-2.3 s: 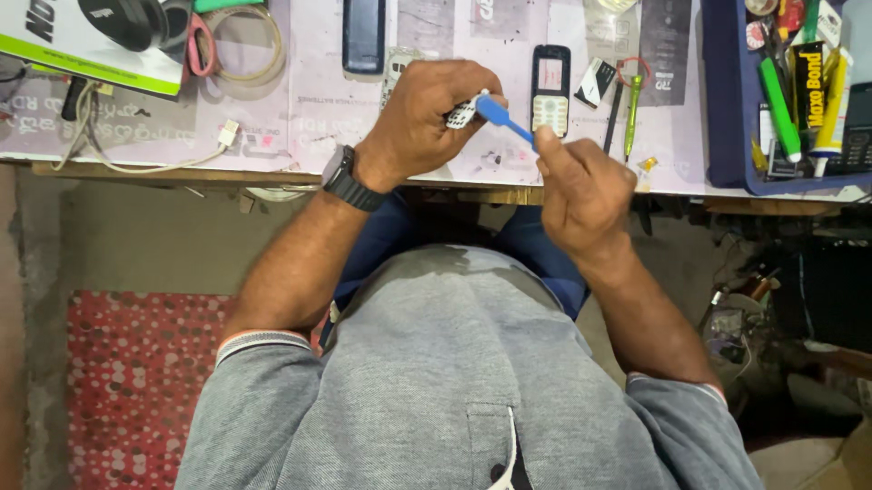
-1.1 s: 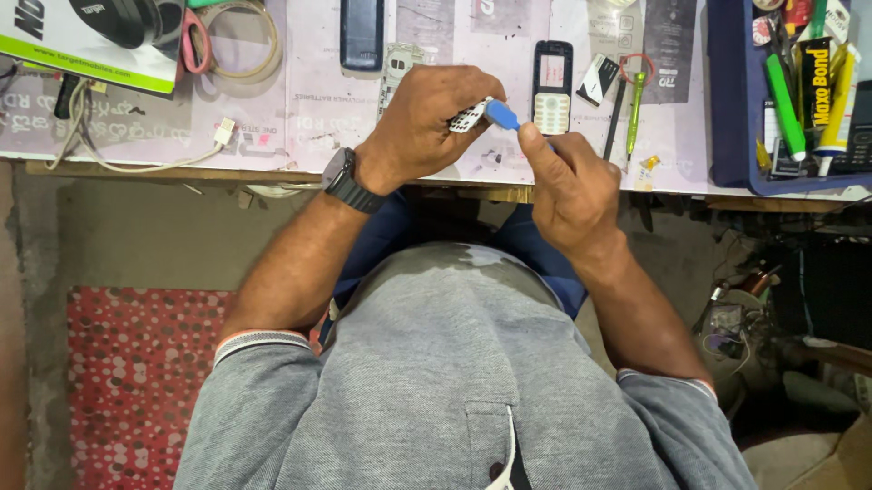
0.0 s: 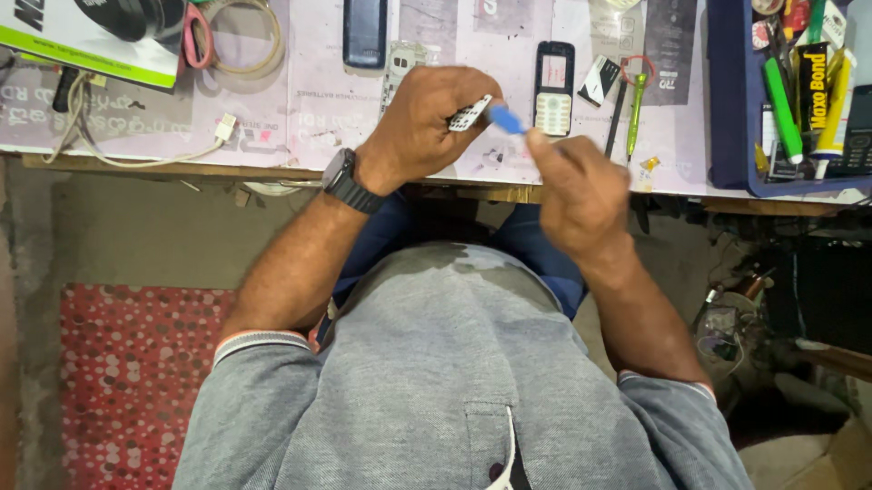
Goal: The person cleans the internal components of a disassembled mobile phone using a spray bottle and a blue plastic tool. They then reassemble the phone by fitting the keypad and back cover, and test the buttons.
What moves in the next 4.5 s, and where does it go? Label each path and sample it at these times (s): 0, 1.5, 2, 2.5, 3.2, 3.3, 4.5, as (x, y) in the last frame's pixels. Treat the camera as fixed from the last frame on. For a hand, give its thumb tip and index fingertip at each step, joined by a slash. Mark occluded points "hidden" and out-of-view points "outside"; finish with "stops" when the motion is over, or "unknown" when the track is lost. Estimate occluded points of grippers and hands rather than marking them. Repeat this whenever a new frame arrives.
blue toothbrush: (520, 129) (519, 132) (520, 123) (518, 128) (505, 134) stops
right hand: (549, 153)/(533, 123) (534, 158)/(528, 129) (534, 157)/(525, 125) (531, 159)/(522, 129) (519, 161)/(512, 130) stops

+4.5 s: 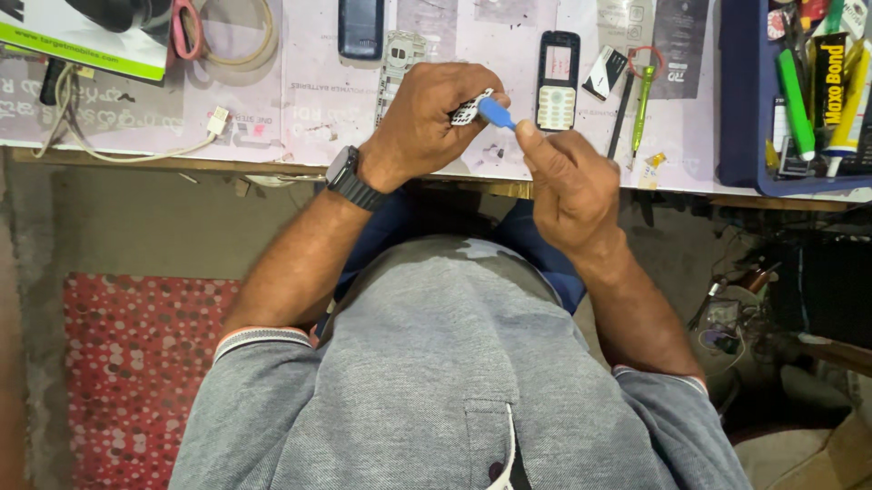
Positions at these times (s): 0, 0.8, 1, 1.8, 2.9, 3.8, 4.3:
blue toothbrush: (511, 124) (497, 139) (500, 131) (499, 120) (535, 128) (533, 121) (494, 137)
right hand: (528, 154)/(519, 123) (526, 157)/(514, 127) (524, 155)/(516, 123) (512, 148)/(506, 116) (551, 156)/(548, 125) (545, 151)/(536, 117) (535, 157)/(513, 130)

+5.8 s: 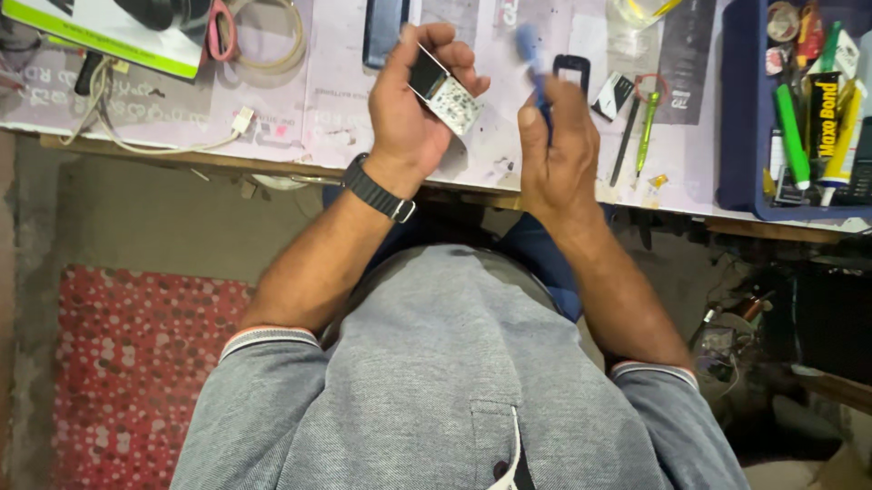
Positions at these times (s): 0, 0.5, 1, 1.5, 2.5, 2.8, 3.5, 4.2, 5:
blue toothbrush: (542, 93) (491, 119) (478, 124) (695, 85) (679, 115) (679, 115) (679, 115) (691, 73) (581, 139)
phone circuit board with screen: (440, 90) (427, 94) (443, 106) (461, 104) (497, 115) (509, 122) (502, 99) stops
black phone front cover with keypad: (571, 76) (571, 76) (571, 76) (571, 76) (574, 100) (599, 98) (512, 92) (459, 135) (458, 149)
left hand: (405, 29)/(447, 30) (383, 37)/(460, 48) (408, 41)/(475, 67) (437, 69)/(463, 83) (503, 82)/(518, 99) (536, 99)/(514, 82) (484, 64)/(515, 41) (448, 86)/(503, 97) (476, 155)/(515, 113)
right hand: (516, 114)/(527, 85) (494, 142)/(497, 109) (498, 142)/(496, 113) (682, 110)/(696, 90) (549, 122)/(589, 88) (572, 129)/(628, 85) (544, 123)/(587, 95) (690, 90)/(699, 85) (575, 146)/(586, 134)

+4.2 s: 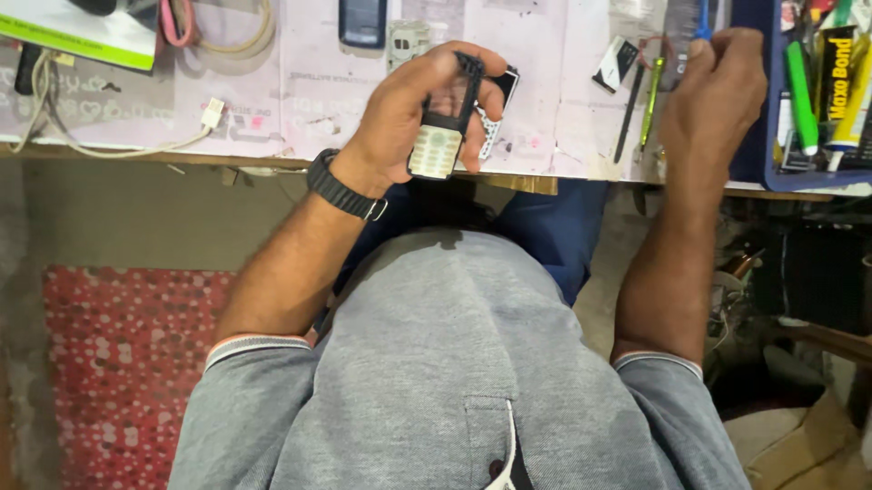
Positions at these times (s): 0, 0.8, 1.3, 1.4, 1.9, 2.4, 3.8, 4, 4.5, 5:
blue toothbrush: (704, 30) (583, 112) (520, 96) (526, 101) (528, 120) (562, 125) (532, 75) (530, 80) (486, 117) (527, 98)
black phone front cover with keypad: (446, 117) (448, 132) (468, 134) (465, 138) (465, 145) (486, 156) (474, 135) (459, 125) (454, 119) (451, 124)
left hand: (434, 58)/(496, 68) (469, 134)/(510, 85) (489, 137)/(527, 82) (488, 139)/(526, 85) (492, 139)/(531, 91) (504, 148)/(551, 99) (457, 51)/(544, 87) (414, 23)/(541, 69) (406, 1)/(538, 67) (457, 35)/(524, 84)
right hand: (702, 50)/(713, 44) (576, 120)/(588, 106) (534, 111)/(535, 82) (539, 112)/(539, 88) (537, 127)/(542, 103) (563, 117)/(564, 97) (564, 80)/(545, 59) (550, 87)/(534, 73) (521, 118)/(487, 108) (553, 108)/(536, 108)

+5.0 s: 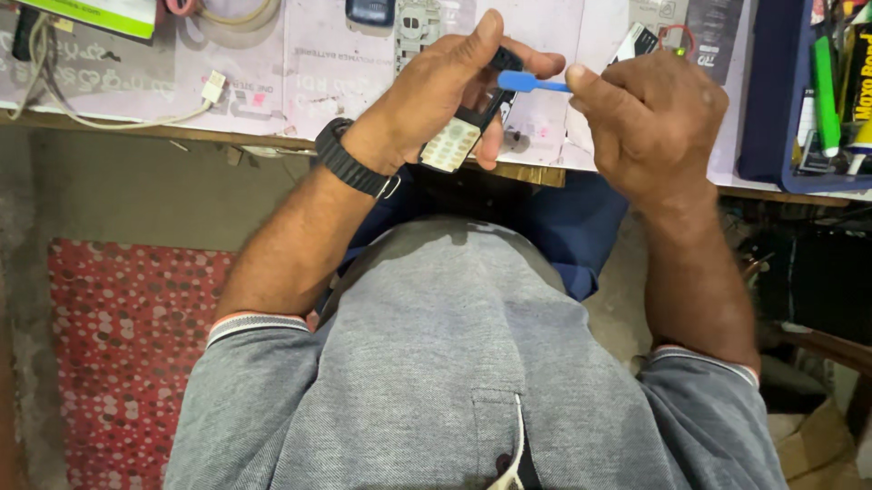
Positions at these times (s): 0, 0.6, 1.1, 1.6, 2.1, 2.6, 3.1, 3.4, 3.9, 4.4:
blue toothbrush: (556, 87) (581, 95) (511, 118) (494, 132) (812, 77) (744, 53) (717, 39) (737, 76) stops
black phone front cover with keypad: (471, 112) (469, 104) (446, 69) (455, 83) (437, 82) (446, 84) (446, 94) (455, 89) (501, 128) (601, 69)
left hand: (484, 16)/(547, 73) (461, 1)/(511, 66) outside/(463, 17) outside/(480, 35) outside/(453, 30) (427, 0)/(462, 35) (445, 28)/(466, 50) (462, 34)/(471, 40) (516, 94)/(521, 86) (480, 48)/(463, 18)
right hand: (576, 100)/(559, 99) (581, 101)/(578, 95) (518, 138)/(512, 119) (516, 138)/(509, 113) (790, 84)/(796, 72) (736, 85)/(746, 67) (717, 62)/(730, 53) (590, 97)/(608, 63) (508, 146)/(497, 131) (608, 80)/(599, 61)

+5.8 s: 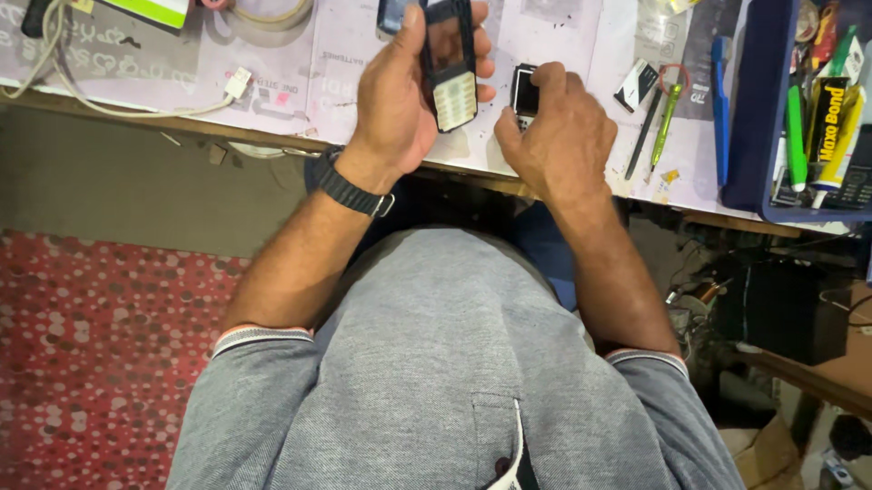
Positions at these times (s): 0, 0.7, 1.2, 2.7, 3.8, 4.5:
phone circuit board with screen: (525, 109) (538, 108) (569, 104) (624, 103) (667, 111) (679, 116)
black phone front cover with keypad: (451, 63) (390, 65) (346, 67) stops
white phone inner chassis: (436, 66) (436, 66) (452, 31) (520, 103) (520, 112) (522, 116)
dark blue phone back cover: (394, 14) outside outside stops
right hand: (505, 113)/(539, 80) (512, 113)/(539, 79) (510, 109)/(542, 80) (541, 128)/(564, 80) (537, 133)/(560, 87) (538, 134)/(560, 85)

